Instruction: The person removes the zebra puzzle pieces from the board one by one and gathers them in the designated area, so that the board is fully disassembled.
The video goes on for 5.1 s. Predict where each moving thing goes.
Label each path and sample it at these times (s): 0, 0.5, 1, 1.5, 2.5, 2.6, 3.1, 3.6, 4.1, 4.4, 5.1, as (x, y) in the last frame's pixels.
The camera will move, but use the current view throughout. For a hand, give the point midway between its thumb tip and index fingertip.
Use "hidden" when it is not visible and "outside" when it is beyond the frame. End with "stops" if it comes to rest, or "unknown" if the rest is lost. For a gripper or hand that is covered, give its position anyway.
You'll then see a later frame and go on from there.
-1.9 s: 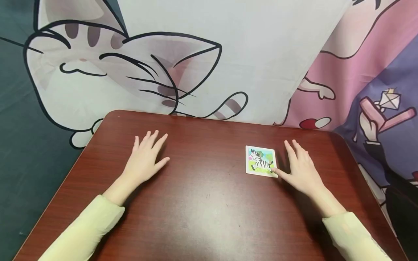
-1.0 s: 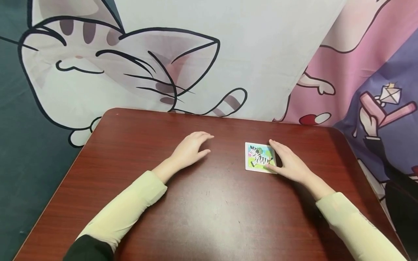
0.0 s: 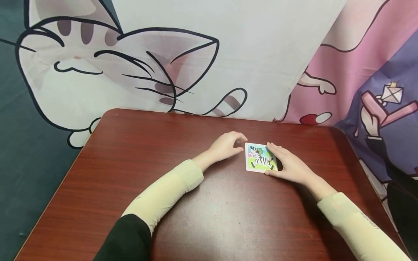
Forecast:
blue puzzle piece with zebra ears: (252, 149) (252, 149) (252, 149) (252, 148) (252, 148) (252, 148) (251, 150) (234, 146) (205, 141) (192, 141) (190, 142)
left hand: (245, 145) (250, 144) (253, 147) (254, 148) (254, 148) (254, 148) (255, 145) (236, 140) (206, 136) (193, 137) (191, 138)

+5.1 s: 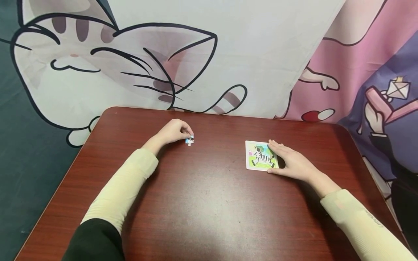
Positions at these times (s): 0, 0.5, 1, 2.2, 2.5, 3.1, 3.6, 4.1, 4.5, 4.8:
left hand: (190, 136) (196, 134) (225, 134) (255, 144) (255, 144) (257, 146) (258, 148) (259, 146) stops

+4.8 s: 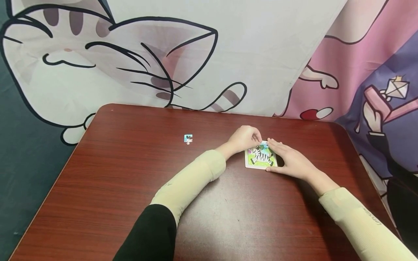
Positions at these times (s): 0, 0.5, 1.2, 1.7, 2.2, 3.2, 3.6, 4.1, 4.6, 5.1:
blue puzzle piece with green tree: (263, 145) (264, 146) (250, 140) (230, 139) (213, 137) (207, 139) stops
left hand: (260, 143) (262, 146) (249, 141) (230, 137) (212, 135) (204, 136) (204, 134) (228, 134) (251, 138) (260, 140)

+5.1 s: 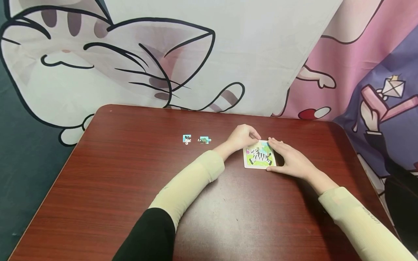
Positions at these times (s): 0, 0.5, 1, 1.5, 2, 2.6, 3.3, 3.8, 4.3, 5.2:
blue and green corner puzzle piece: (266, 148) (266, 148) (266, 148) (266, 148) (267, 147) (267, 148) (263, 147) (247, 141) (230, 135) (220, 137)
left hand: (259, 140) (262, 140) (262, 140) (261, 140) (263, 140) (265, 142) (261, 142) (247, 137) (228, 132) (216, 134)

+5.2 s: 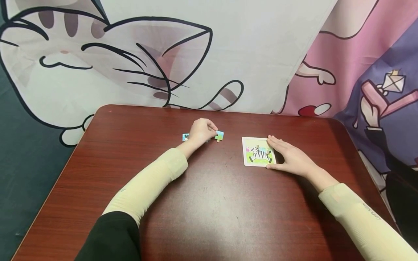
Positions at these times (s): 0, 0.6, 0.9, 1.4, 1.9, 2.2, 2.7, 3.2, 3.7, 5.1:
left hand: (216, 132) (217, 134) (218, 135) (216, 132) (229, 131) (238, 133) (246, 139) (250, 144) (250, 149) (251, 151)

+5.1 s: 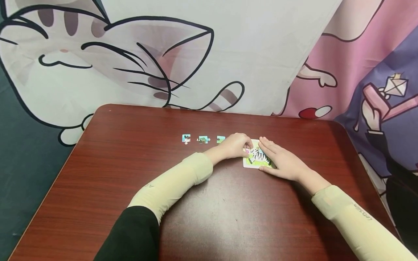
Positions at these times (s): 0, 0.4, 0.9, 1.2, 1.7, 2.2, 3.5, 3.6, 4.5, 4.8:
puzzle piece with pink zebra muzzle: (250, 152) (250, 151) (249, 151) (250, 150) (252, 151) (253, 151) (228, 146) (222, 147) (187, 156) (184, 156)
left hand: (251, 152) (251, 152) (251, 151) (252, 151) (252, 151) (253, 150) (228, 144) (221, 144) (184, 155) (182, 154)

